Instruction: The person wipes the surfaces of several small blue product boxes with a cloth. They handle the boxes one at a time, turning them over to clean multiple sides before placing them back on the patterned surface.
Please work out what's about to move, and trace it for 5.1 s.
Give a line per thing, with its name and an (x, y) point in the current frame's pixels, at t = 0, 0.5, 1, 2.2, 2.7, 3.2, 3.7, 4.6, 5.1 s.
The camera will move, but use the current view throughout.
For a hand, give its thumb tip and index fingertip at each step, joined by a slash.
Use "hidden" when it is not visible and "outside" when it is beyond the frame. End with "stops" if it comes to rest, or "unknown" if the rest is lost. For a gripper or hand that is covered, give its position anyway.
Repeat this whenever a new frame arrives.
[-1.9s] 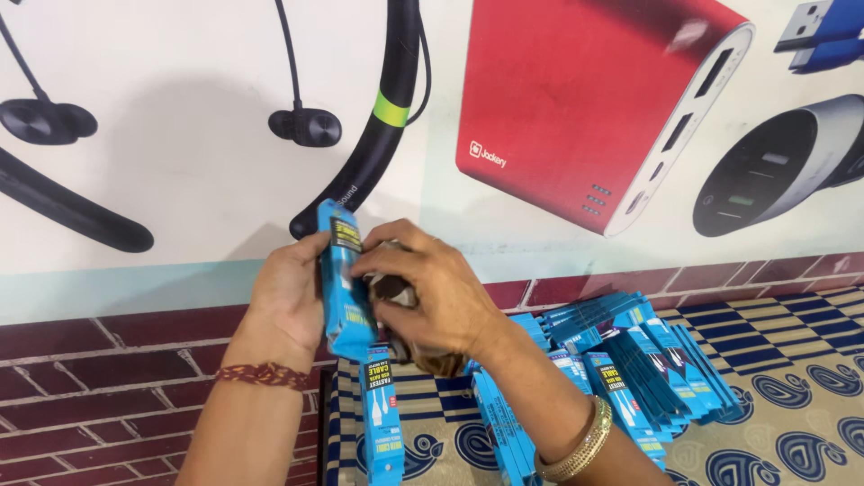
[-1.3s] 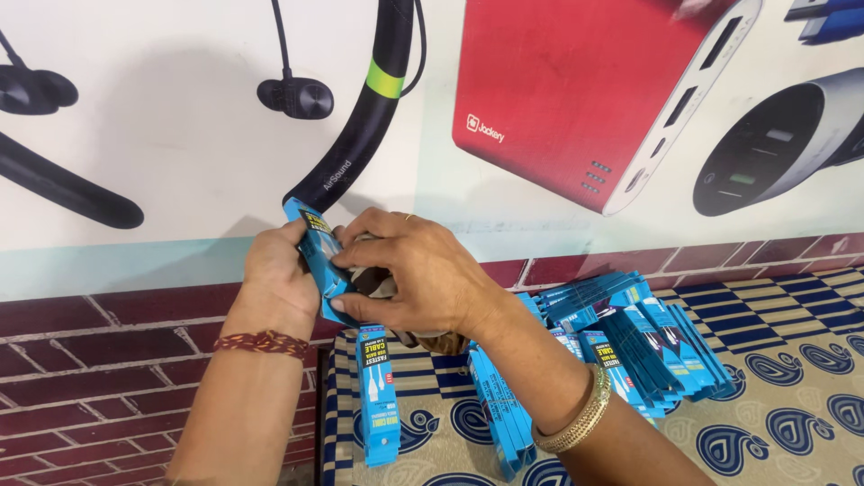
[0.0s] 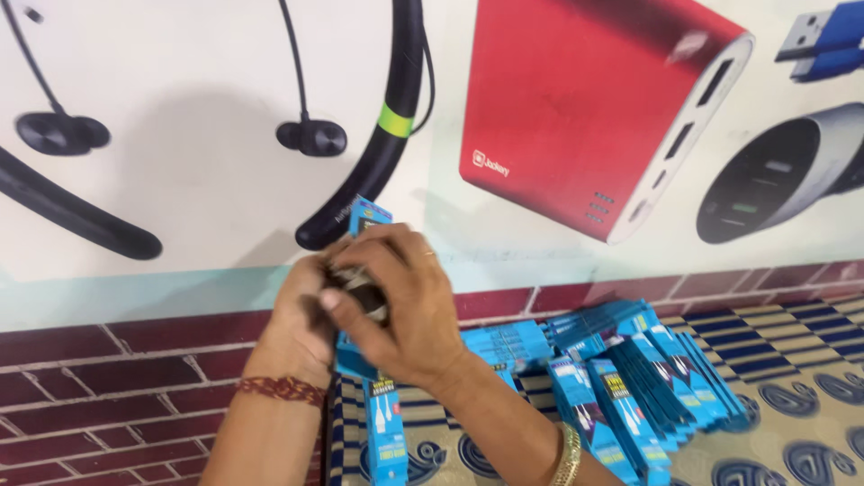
blue data cable box: (358, 286) (372, 288) (369, 295) (362, 297) (347, 291) (356, 296) (347, 298) (336, 285) (341, 280)
brown and white patterned cloth: (362, 294) (426, 208) (387, 256) (388, 283) (383, 307) (392, 262) (414, 292) (369, 323) (342, 323)
left hand: (339, 245)/(367, 237) (356, 238)/(384, 245) (349, 245)/(378, 241) (348, 233)/(378, 234) (328, 241)/(359, 242) (343, 240)/(372, 243) (337, 246)/(366, 230) (319, 236)/(346, 217) (321, 249)/(348, 214)
right hand: (329, 290)/(344, 262) (430, 144)/(439, 147) (360, 272)/(374, 221) (363, 289)/(362, 268) (368, 326)/(348, 311) (373, 264)/(360, 242) (385, 309)/(366, 290) (341, 352)/(320, 330) (324, 348)/(299, 323)

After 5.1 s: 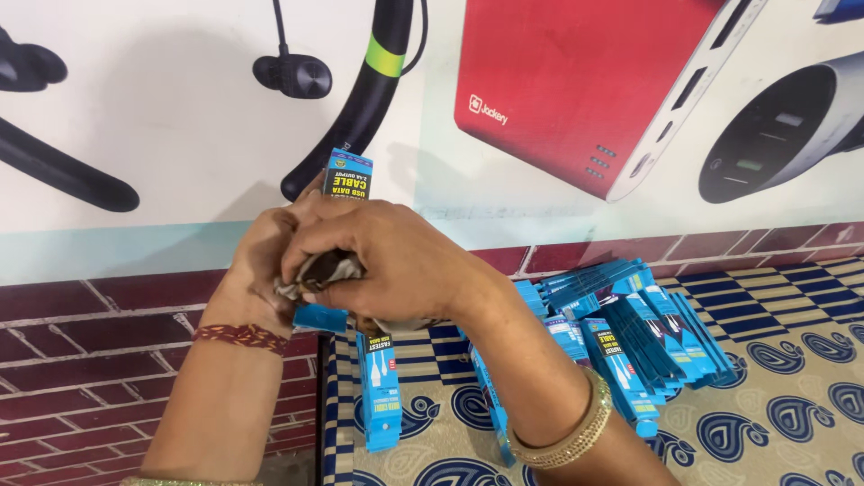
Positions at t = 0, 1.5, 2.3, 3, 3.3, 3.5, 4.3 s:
blue data cable box: (336, 239) (316, 242) (328, 237) (344, 255) (331, 247) (317, 245) (304, 220)
brown and white patterned cloth: (335, 278) (357, 277) (372, 225) (391, 177) (374, 208) (344, 270) (370, 261)
left hand: (314, 206)/(342, 169) (291, 192)/(319, 199) (309, 168)/(341, 173) (331, 189)/(364, 190) (311, 189)/(341, 181) (288, 192)/(320, 194) (266, 157)/(314, 153)
right hand: (315, 304)/(288, 277) (344, 314)/(319, 266) (334, 237)/(327, 199) (358, 166)/(362, 146) (347, 211)/(347, 187) (321, 290)/(311, 260) (358, 269)/(351, 244)

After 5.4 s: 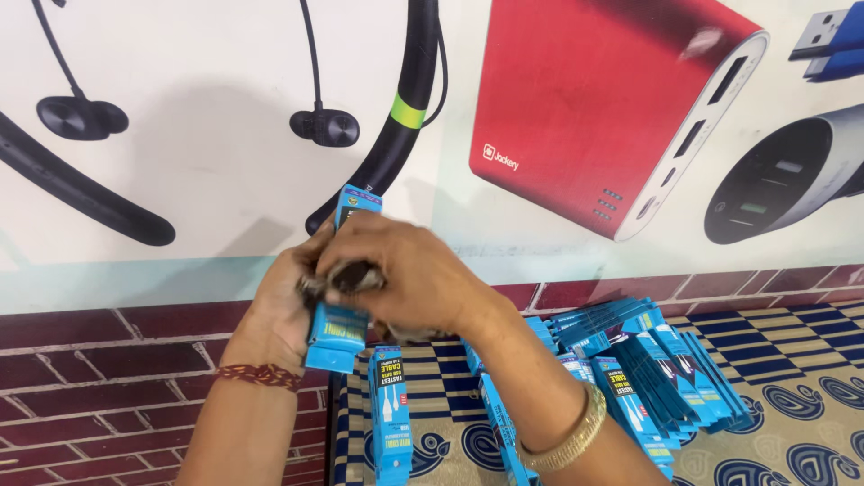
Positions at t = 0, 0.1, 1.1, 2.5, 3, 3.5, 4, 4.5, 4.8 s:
blue data cable box: (346, 278) (345, 280) (337, 268) (332, 250) (354, 270) (348, 263) (341, 264) stops
brown and white patterned cloth: (358, 286) (362, 258) (331, 304) (359, 296) (397, 196) (367, 276) (374, 261) (375, 258) (388, 237)
left hand: (323, 229)/(350, 230) (326, 227)/(355, 231) (315, 212)/(342, 225) (314, 216)/(328, 200) (350, 220)/(361, 205) (335, 222)/(346, 205) (334, 212)/(350, 200) (336, 217)/(354, 225) (337, 222)/(355, 238)
right hand: (330, 302)/(318, 277) (343, 265)/(340, 242) (318, 324)/(302, 297) (337, 324)/(327, 286) (366, 193)/(373, 168) (347, 291)/(342, 263) (349, 268)/(342, 237) (344, 263)/(342, 234) (363, 239)/(363, 208)

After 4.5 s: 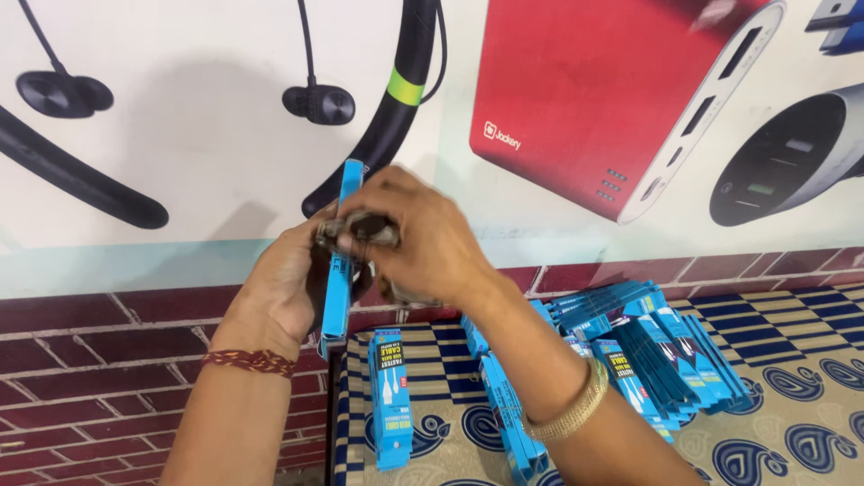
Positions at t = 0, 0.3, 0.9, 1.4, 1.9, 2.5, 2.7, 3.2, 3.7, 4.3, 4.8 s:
blue data cable box: (342, 254) (340, 253) (344, 255) (318, 244) (358, 265) (301, 244) (295, 238) (346, 252) (338, 238) (354, 254) (356, 258)
brown and white patterned cloth: (373, 242) (386, 221) (381, 221) (362, 286) (407, 206) (381, 250) (367, 269) (366, 258) (360, 296) (384, 242) (391, 219)
left hand: (333, 200)/(351, 208) (333, 206)/(353, 222) (339, 221)/(354, 202) (301, 216)/(305, 212) (356, 229)/(366, 218) (306, 225)/(307, 225) (292, 215)/(300, 217) (314, 224)/(347, 222) (310, 214)/(346, 222) (336, 218)/(363, 231) (348, 209)/(376, 222)
right hand: (341, 247)/(339, 218) (360, 222)/(361, 191) (354, 223)/(354, 195) (349, 305)/(332, 272) (384, 206)/(387, 178) (353, 258)/(354, 221) (348, 288)/(342, 247) (358, 268)/(343, 242) (349, 312)/(340, 282) (369, 247)/(371, 213) (369, 220)/(375, 198)

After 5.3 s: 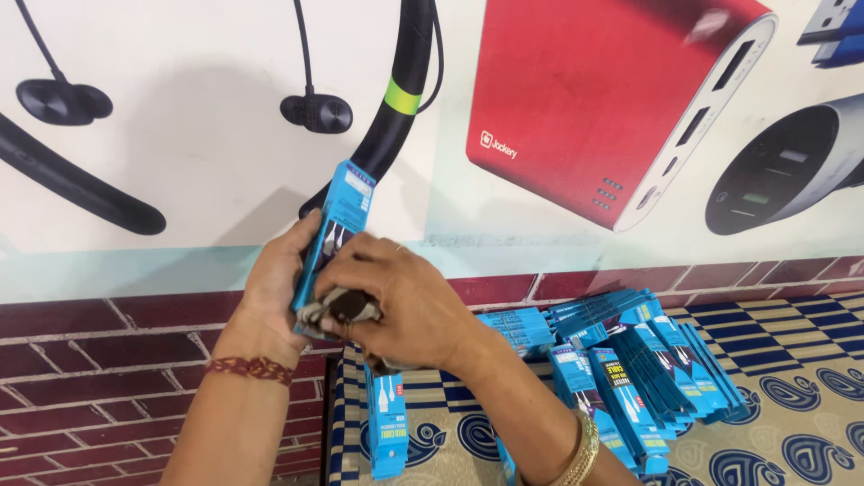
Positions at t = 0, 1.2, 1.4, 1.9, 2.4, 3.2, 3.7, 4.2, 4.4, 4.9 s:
blue data cable box: (332, 248) (329, 274) (330, 262) (307, 252) (341, 275) (339, 276) (333, 252) (341, 288) (347, 278) (387, 334)
brown and white patterned cloth: (347, 315) (387, 196) (382, 222) (314, 322) (375, 216) (401, 209) (360, 282) (416, 224) (386, 286) (432, 336)
left hand: (315, 211)/(341, 228) (326, 222)/(358, 202) (322, 210)/(357, 186) (289, 206)/(322, 215) (333, 230)/(355, 214) (342, 208)/(372, 228) (328, 195)/(345, 214) (351, 226)/(375, 239) (355, 216)/(373, 229) (398, 294)/(405, 299)
right hand: (340, 332)/(329, 299) (368, 189)/(375, 162) (385, 221)/(370, 185) (318, 341)/(285, 306) (358, 219)/(354, 187) (386, 203)/(382, 172) (341, 286)/(342, 254) (405, 214)/(414, 189) (369, 290)/(372, 263) (409, 338)/(403, 315)

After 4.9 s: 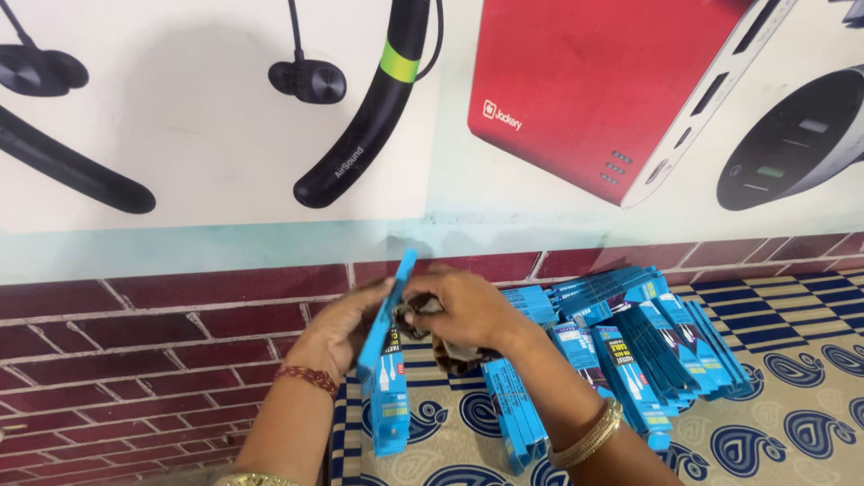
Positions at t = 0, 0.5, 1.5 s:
blue data cable box: (386, 319) (398, 356) (392, 366)
brown and white patterned cloth: (432, 321) (433, 347) (424, 355)
left hand: (397, 277)/(404, 282) (390, 332)/(380, 306) (383, 338)/(369, 314)
right hand: (408, 324)/(402, 299) (417, 342)/(416, 323) (415, 352)/(405, 333)

